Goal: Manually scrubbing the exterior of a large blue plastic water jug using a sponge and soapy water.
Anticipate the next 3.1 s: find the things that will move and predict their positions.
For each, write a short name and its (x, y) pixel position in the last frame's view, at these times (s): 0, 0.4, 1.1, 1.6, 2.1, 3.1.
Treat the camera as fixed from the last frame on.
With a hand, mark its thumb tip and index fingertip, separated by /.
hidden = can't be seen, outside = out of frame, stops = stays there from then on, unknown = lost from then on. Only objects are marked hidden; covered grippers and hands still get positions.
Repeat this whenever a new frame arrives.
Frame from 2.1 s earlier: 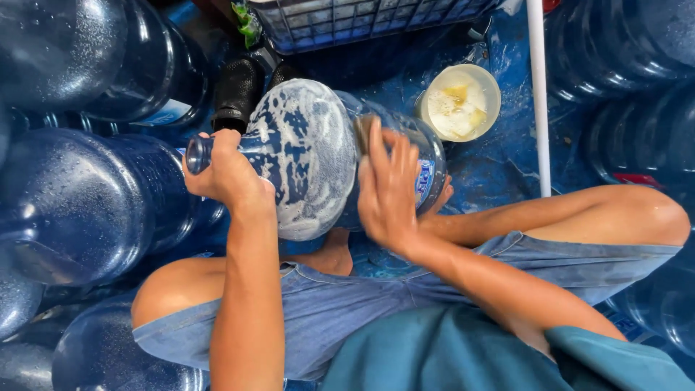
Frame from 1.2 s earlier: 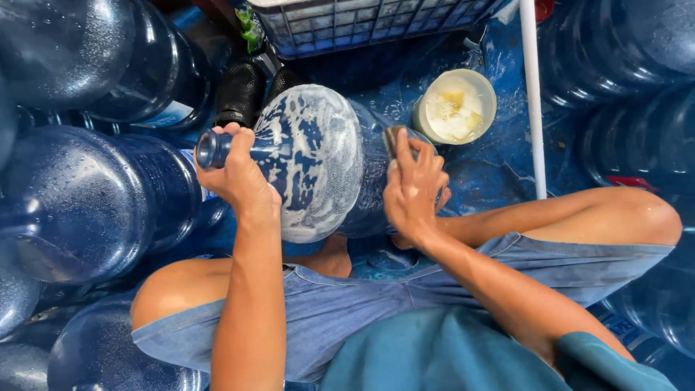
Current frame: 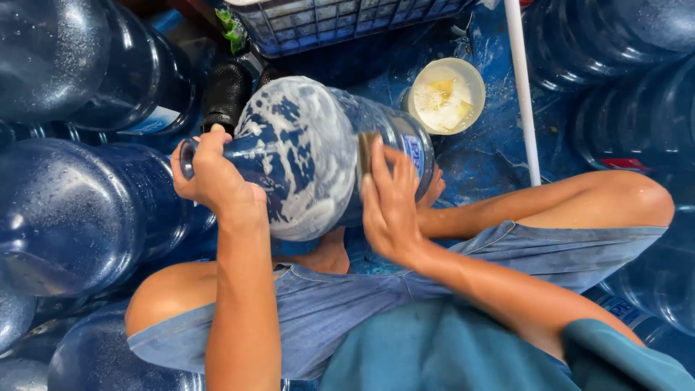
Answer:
brown scouring pad: (367, 152) (385, 136) (348, 112) (347, 101) (374, 116) (449, 107)
left hand: (226, 129)/(200, 136) (223, 128)/(193, 138) (224, 132)/(193, 137) (226, 135)/(198, 137) (230, 136)/(207, 134) (243, 129)/(214, 128)
right hand: (368, 177)/(373, 135) (381, 165)/(387, 130) (352, 141)/(357, 110) (357, 122)/(357, 95) (379, 139)/(381, 114) (453, 128)/(451, 114)

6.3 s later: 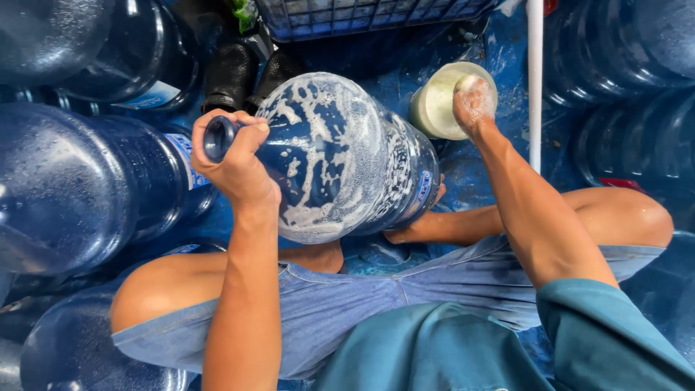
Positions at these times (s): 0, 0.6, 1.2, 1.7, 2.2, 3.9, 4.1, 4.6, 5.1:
large blue plastic water jug: (335, 159) (331, 158) (331, 155) (335, 154) (326, 153) (339, 147) (341, 145) (341, 152) (342, 159)
brown scouring pad: hidden hidden hidden hidden hidden hidden hidden (463, 83) (487, 59)
yellow sponge: (465, 85) (337, 159) (335, 114) (318, 79) (332, 104) hidden (449, 92) (450, 101) (452, 120)
left hand: (255, 132)/(232, 122) (279, 113)/(246, 107) (283, 115)/(257, 105) (293, 106)/(263, 100) (291, 110)/(263, 97) (266, 109)/(234, 105) (264, 112)/(235, 104) (268, 117)/(239, 111) (285, 117)/(256, 95)
right hand: (457, 95)/(465, 88) (338, 164)/(341, 120) (339, 136)/(332, 94) (337, 100)/(324, 58) (353, 127)/(337, 88) (443, 111)/(443, 113) (442, 120)/(458, 97) (451, 87)/(459, 74) (477, 67)/(500, 55)

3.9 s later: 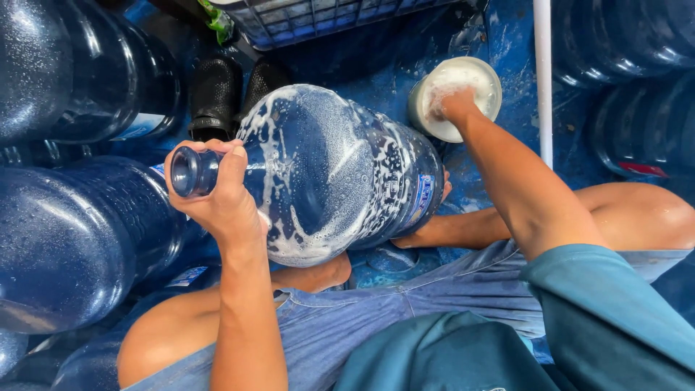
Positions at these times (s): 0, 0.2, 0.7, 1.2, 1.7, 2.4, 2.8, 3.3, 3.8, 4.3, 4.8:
large blue plastic water jug: (326, 176) (326, 176) (327, 185) (326, 195) (326, 190) (330, 184) (330, 181) (325, 174) (317, 179) (336, 193) (330, 201)
brown scouring pad: hidden hidden (457, 82) (480, 58) (331, 201) (339, 252) (321, 252) (336, 230) (373, 172) (317, 248) (339, 201)
yellow sponge: hidden (444, 89) (443, 104) (441, 133) stops
left hand: (244, 145)/(208, 149) (240, 151)/(208, 149) (245, 157)/(212, 157) (260, 159)/(226, 141) (262, 141)/(234, 141) (247, 143)/(227, 144) (239, 140)/(217, 139) (235, 136)/(207, 134) (222, 140)/(211, 146) (279, 172)/(251, 160) (280, 181)/(254, 166)
right hand: (441, 102)/(443, 104) (441, 115)/(456, 89) (445, 88)/(452, 73) (470, 67)/(494, 54) (366, 206)/(335, 190) (371, 248)/(340, 244) (375, 230)/(345, 230) (409, 223)/(400, 222) (373, 199)/(365, 188) (360, 247)/(326, 240) (382, 236)/(334, 200)

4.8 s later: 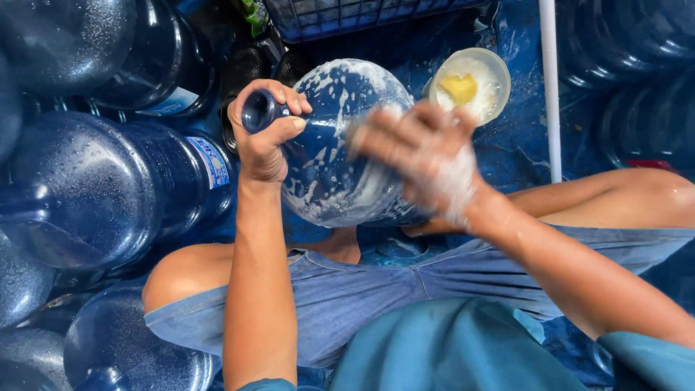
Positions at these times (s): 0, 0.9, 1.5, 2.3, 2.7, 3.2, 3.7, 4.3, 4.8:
brown scouring pad: (358, 138) (378, 163) (392, 111) (339, 151) (311, 79) (377, 155) (315, 82) (384, 64) (383, 82)
left hand: (306, 121)/(285, 105) (301, 94)/(263, 84) (309, 117)/(279, 102) (307, 112)/(293, 100) (300, 110)/(291, 84) (299, 109)/(268, 92) (300, 112)/(276, 96) (269, 105)/(246, 97) (269, 105)/(241, 101)
right hand: (396, 174)/(354, 135) (409, 174)/(384, 147) (407, 176)/(386, 118) (392, 172)/(340, 140) (335, 93)/(303, 76) (426, 200)/(374, 140) (366, 98)/(320, 73) (400, 113)/(387, 71) (386, 98)/(381, 75)

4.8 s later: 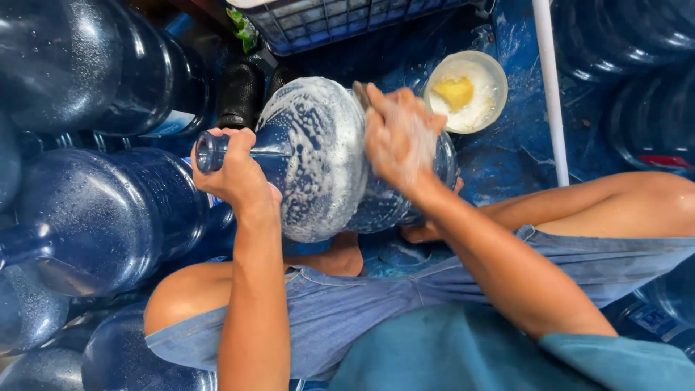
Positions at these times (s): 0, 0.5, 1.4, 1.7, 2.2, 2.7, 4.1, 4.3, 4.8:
brown scouring pad: (364, 97) (365, 116) (369, 169) (365, 174) (397, 173) (400, 180) (388, 117) (371, 137) (394, 179)
left hand: (249, 129)/(221, 127) (241, 129)/(210, 128) (224, 123)/(193, 127) (224, 128)/(190, 136) (242, 135)/(207, 131) (248, 141)/(215, 133) (270, 148)/(236, 127) (269, 160)/(232, 139) (278, 153)/(243, 138)
right hand: (368, 114)/(362, 89) (364, 144)/(366, 111) (384, 202)/(355, 182) (384, 191)/(362, 181) (382, 191)/(395, 159) (386, 194)/(400, 160) (403, 137)/(388, 103) (398, 164)/(371, 132) (381, 197)/(396, 156)

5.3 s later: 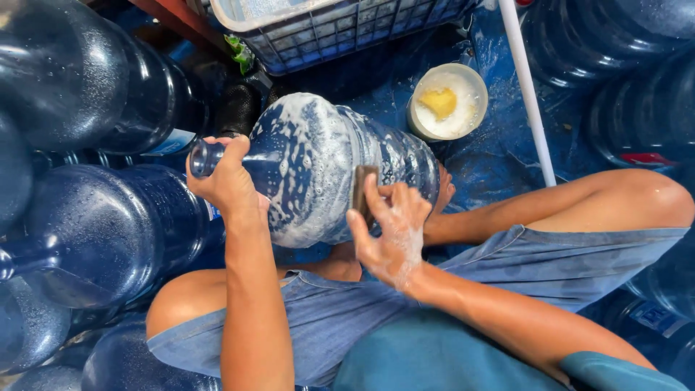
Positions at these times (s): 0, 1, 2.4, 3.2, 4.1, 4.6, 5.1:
large blue plastic water jug: (324, 169) (328, 171) (324, 163) (327, 157) (334, 163) (326, 152) (321, 166)
brown scouring pad: (365, 190) (387, 155) (371, 166) (377, 136) (373, 105) (394, 181) (391, 157)
left hand: (244, 132)/(210, 136) (267, 152)/(230, 135) (260, 141)/(225, 131) (278, 153)/(245, 138) (280, 157)/(250, 142) (255, 140)/(221, 126) (242, 146)/(212, 134)
right hand: (350, 206)/(363, 168) (394, 172)/(380, 148) (368, 176)/(372, 150) (393, 159)/(385, 126) (384, 113)/(380, 100) (383, 196)/(399, 162) (400, 168)/(391, 145)

